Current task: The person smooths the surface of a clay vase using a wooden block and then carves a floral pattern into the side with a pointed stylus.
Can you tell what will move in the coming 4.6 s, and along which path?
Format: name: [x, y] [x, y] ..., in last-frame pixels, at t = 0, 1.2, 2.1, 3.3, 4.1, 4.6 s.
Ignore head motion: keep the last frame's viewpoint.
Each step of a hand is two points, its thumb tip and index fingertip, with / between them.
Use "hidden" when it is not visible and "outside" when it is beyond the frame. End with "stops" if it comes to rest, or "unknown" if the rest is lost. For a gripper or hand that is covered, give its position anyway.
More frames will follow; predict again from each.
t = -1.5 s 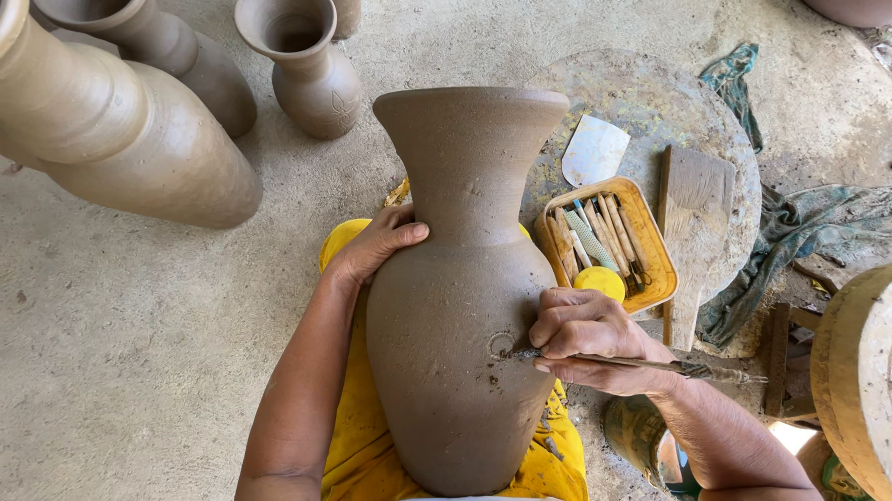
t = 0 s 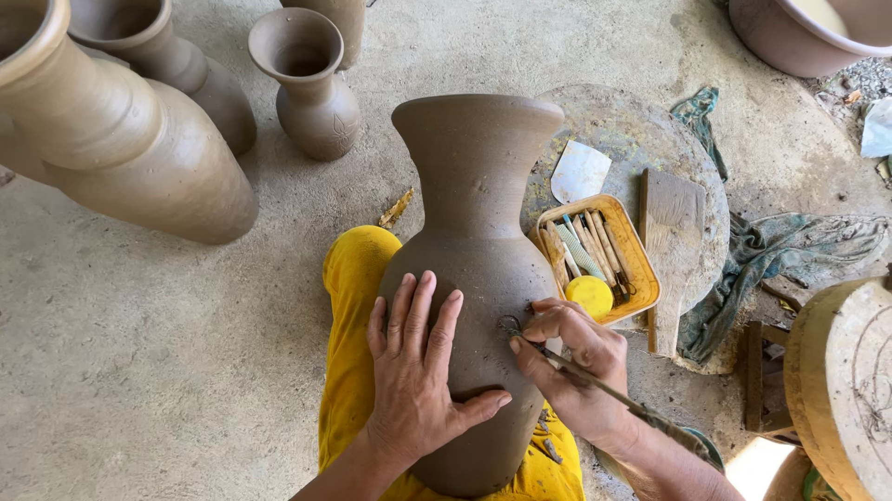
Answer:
pointed carving stylus: [613, 394] [629, 349] [652, 313] [487, 239] [503, 210] [529, 192]
left hand: [510, 397]/[451, 293] [523, 457]/[534, 423] [556, 494]/[574, 473] [424, 248]/[413, 217] [429, 254]/[411, 222] [431, 255]/[411, 220]
right hand: [512, 341]/[529, 342] [522, 345]/[533, 339] [558, 309]/[562, 295] [485, 306]/[476, 291] [479, 278]/[480, 260] [486, 255]/[501, 247]

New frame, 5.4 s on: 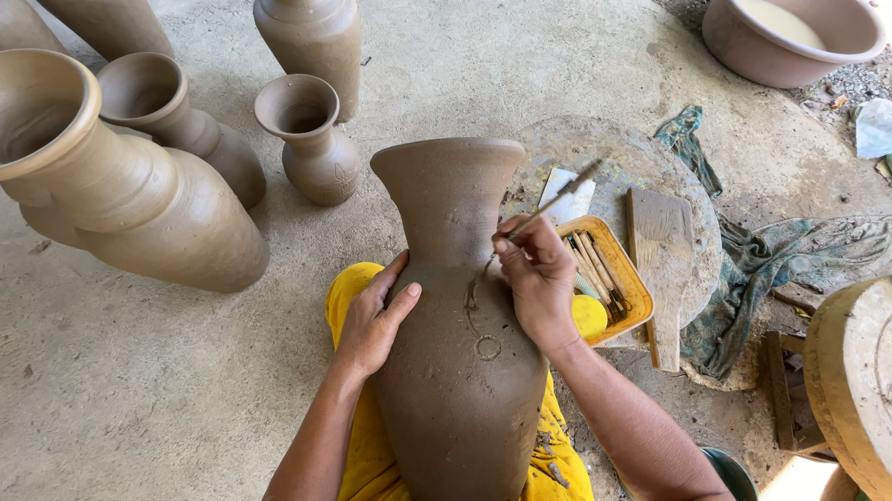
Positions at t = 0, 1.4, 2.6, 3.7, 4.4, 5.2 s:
pointed carving stylus: [539, 212] [553, 251] [502, 199] [561, 451] [529, 453] [527, 474]
left hand: [419, 285]/[403, 255] [433, 302]/[407, 261] [427, 298]/[402, 259] [441, 314]/[427, 269] stops
right hand: [495, 247]/[501, 241] [510, 310]/[516, 297] [481, 263]/[481, 244] [507, 383]/[524, 382] [494, 376]/[505, 383] [489, 401]/[501, 409]

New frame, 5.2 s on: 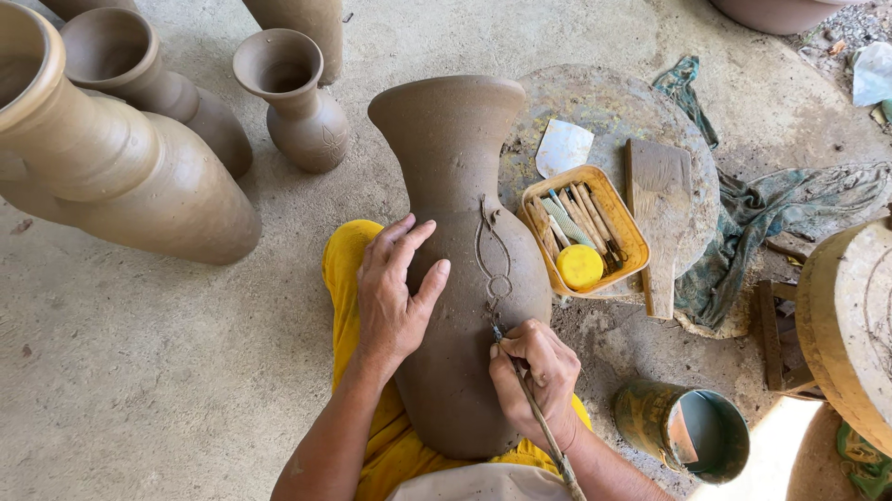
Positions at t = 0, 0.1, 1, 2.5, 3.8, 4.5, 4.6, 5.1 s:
pointed carving stylus: [539, 413] [541, 418] [596, 383] [573, 436] [610, 281] [604, 278] [603, 279] [607, 298]
left hand: [448, 263]/[428, 223] [448, 262]/[430, 223] [453, 271]/[428, 222] [449, 272]/[425, 226] [442, 266]/[406, 220] stops
right hand: [499, 348]/[512, 354] [501, 355]/[513, 359] [532, 321]/[548, 326] [519, 370]/[534, 382] [521, 292]/[532, 283] [530, 287]/[545, 282] [532, 288]/[548, 284] [549, 293]/[564, 293]

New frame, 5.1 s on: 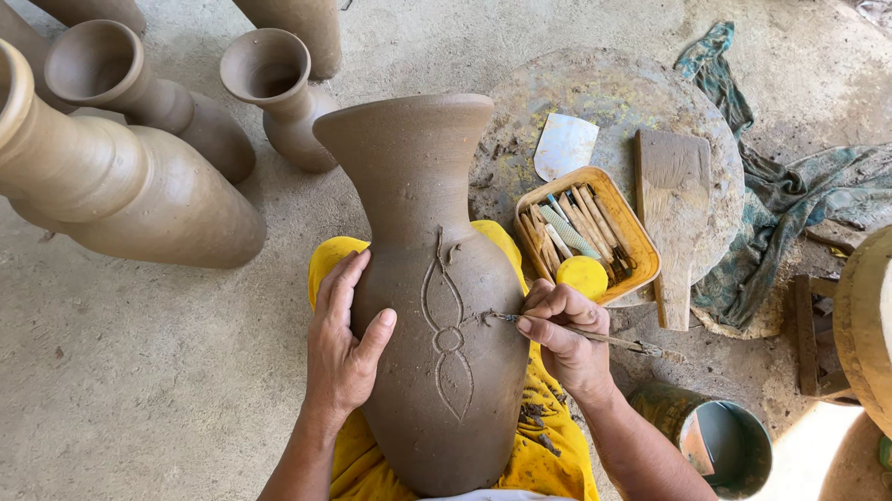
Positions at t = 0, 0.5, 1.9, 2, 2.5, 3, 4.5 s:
large clay vase with flared neck: [432, 295] [431, 294] [433, 292] [433, 291] [425, 300] [425, 305] [376, 343]
pointed carving stylus: [585, 334] [616, 333] [598, 321] [597, 317] [667, 324] [541, 398] [445, 237]
left hand: [394, 312]/[362, 252] [389, 310]/[360, 253] [393, 309]/[362, 252] [392, 309]/[362, 252] [539, 404]/[529, 320] [309, 234]/[323, 226] [314, 384]/[291, 351]
right hand: [521, 327]/[538, 327] [545, 327]/[565, 328] [535, 330]/[550, 323] [538, 327]/[552, 319] [619, 289]/[624, 290] [508, 331]/[513, 292] [404, 245]/[393, 246]

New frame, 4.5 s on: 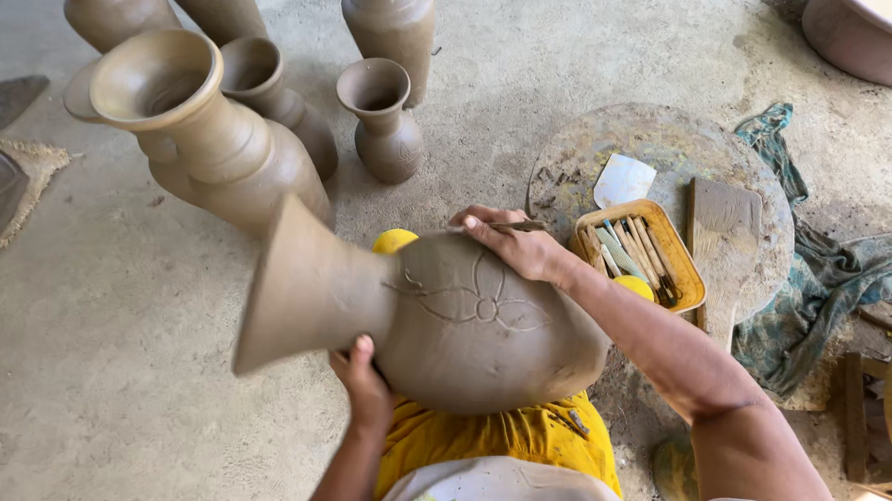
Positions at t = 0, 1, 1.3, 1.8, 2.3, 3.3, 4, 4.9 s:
large clay vase with flared neck: [425, 313] [435, 338] [444, 341] [436, 356] [442, 349] [437, 348] [439, 342] [440, 341]
pointed carving stylus: [502, 227] [652, 313] [601, 251] [602, 315] [510, 423] [489, 425] [503, 430] [543, 453]
left hand: [366, 340]/[345, 316] [315, 415]/[317, 412] [351, 435]/[345, 425] [476, 423]/[407, 353] [480, 414]/[415, 345] [472, 412]/[425, 342] stops
right hand: [468, 226]/[455, 231] [620, 277]/[605, 277] [576, 225]/[567, 231] [601, 315]/[578, 316] [471, 365]/[477, 365] [466, 363]/[469, 368] [477, 379]/[479, 385] [513, 399]/[513, 407]

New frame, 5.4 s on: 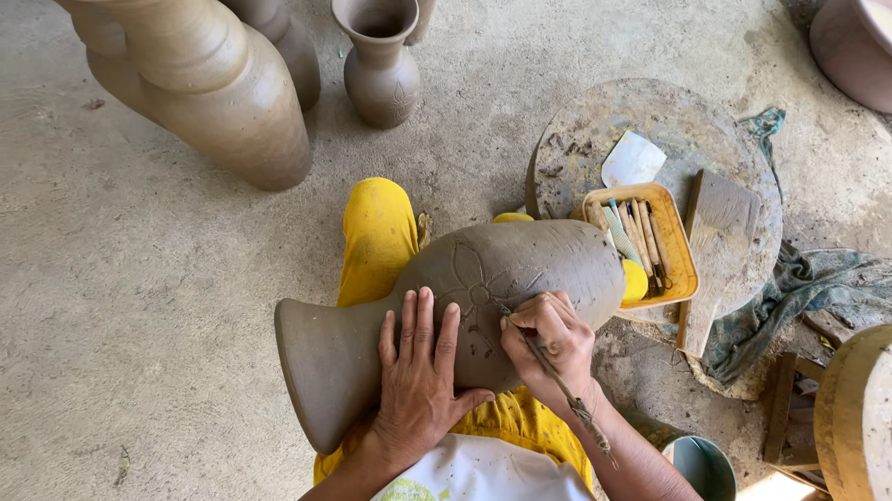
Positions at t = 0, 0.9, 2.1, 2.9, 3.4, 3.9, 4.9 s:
pointed carving stylus: [557, 381] [549, 411] [688, 401] [611, 385] [535, 405] [537, 422] [604, 287]
left hand: [497, 394]/[450, 303] [496, 392]/[452, 305] [492, 356]/[421, 277] [502, 388]/[451, 315] [506, 385]/[442, 302] [506, 383]/[442, 301] [511, 389]/[448, 305]
right hand: [509, 318]/[521, 321] [518, 347]/[527, 356] [652, 341]/[636, 333] [563, 313]/[557, 290] [504, 346]/[510, 344] [509, 369]/[520, 381] [524, 300]/[531, 298]

